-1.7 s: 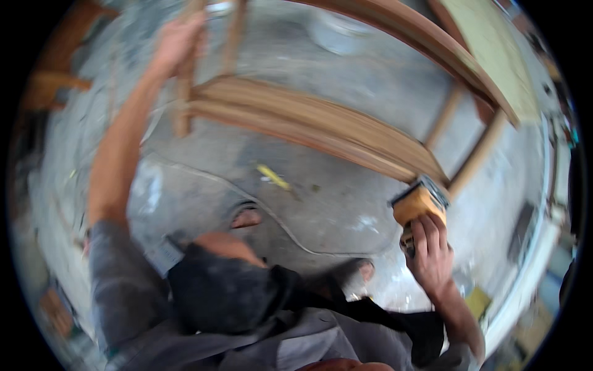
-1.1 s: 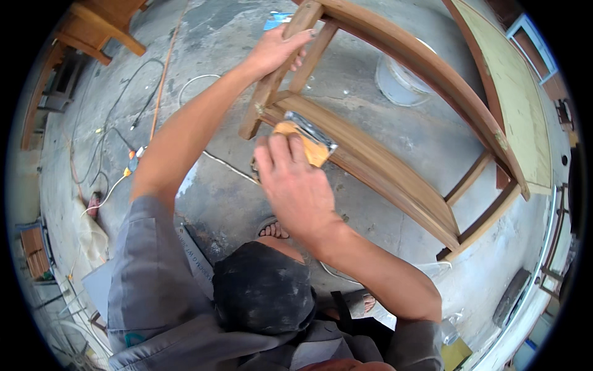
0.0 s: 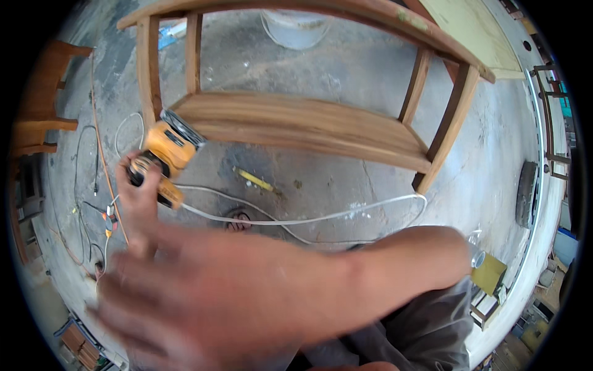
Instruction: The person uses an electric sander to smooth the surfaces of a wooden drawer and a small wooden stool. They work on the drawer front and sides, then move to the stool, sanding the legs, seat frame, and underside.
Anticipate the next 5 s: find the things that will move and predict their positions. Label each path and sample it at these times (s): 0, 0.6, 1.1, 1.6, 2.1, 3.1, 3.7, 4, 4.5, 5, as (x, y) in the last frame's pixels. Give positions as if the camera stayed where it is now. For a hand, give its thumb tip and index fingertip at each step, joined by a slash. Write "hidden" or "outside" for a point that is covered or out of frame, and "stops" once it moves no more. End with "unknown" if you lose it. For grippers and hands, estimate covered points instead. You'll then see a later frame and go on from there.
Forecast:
yellow electric palm sander: (167, 153) (224, 140) (173, 143) (203, 152) (158, 172) (147, 163) (146, 172) (136, 121) (127, 64) (142, 168)
left hand: (154, 167)/(143, 152) (231, 167)/(224, 135) (174, 164)/(160, 143) (216, 187)/(208, 178) (174, 196)/(164, 180) (156, 181)/(145, 163) (143, 184)/(130, 169) (121, 130)/(113, 115) (113, 69)/(108, 51) (134, 176)/(126, 159)
right hand: (163, 325)/(124, 289) (371, 124)/(372, 126) (369, 124)/(369, 127) (368, 126)/(366, 126) (369, 126)/(369, 127) (366, 128)/(365, 125) stops

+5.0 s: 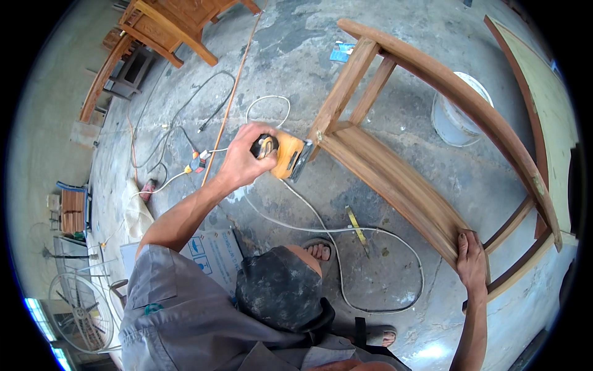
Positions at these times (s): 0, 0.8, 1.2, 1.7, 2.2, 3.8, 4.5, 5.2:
yellow electric palm sander: (283, 154) (321, 128) (375, 61) (332, 124) (358, 68) (315, 61) (311, 10) (482, 90)
left hand: (271, 155)/(272, 135) (312, 138)/(322, 114) (370, 71)/(377, 48) (325, 137)/(335, 113) (356, 70)/(357, 48) (307, 48)/(300, 30) outside (515, 90)/(499, 67)

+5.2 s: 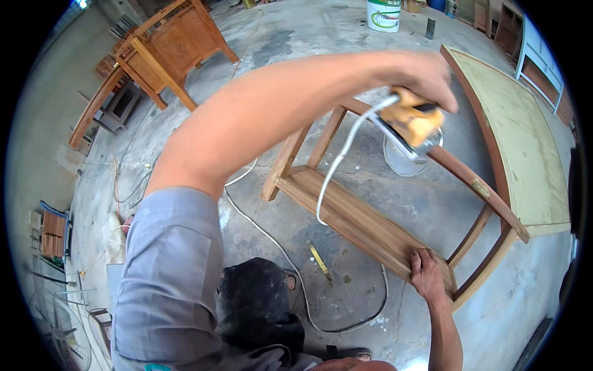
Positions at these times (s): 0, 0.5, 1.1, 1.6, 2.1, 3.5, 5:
yellow electric palm sander: (412, 121) (290, 71) (359, 99) (283, 78) (384, 120) (409, 151) (403, 148)
left hand: (442, 111)/(431, 95) (304, 48)/(297, 44) (361, 92)/(349, 68) (285, 65)/(275, 52) (384, 133)/(378, 108) (406, 166)/(412, 143) (398, 162)/(404, 140)
right hand: (417, 255)/(416, 254) (415, 254)/(415, 254) (420, 255)/(419, 255) (417, 254)/(417, 253) (418, 255)/(418, 254) (457, 211)/(473, 187) (478, 200)/(470, 195)

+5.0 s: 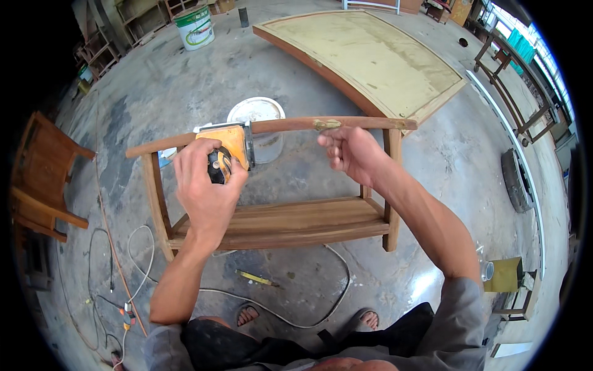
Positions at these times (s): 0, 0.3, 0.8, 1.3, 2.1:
yellow electric palm sander: (223, 151) (222, 152) (246, 145) (305, 131) (381, 114)
left hand: (229, 164)/(218, 145) (230, 166)/(217, 147) (249, 160)/(239, 137) (317, 140)/(300, 122) (232, 143)/(228, 127)
right hand: (335, 135)/(325, 136) (340, 124)/(327, 116) (411, 261)/(416, 242) (312, 205)/(340, 134) (385, 115)/(403, 88)

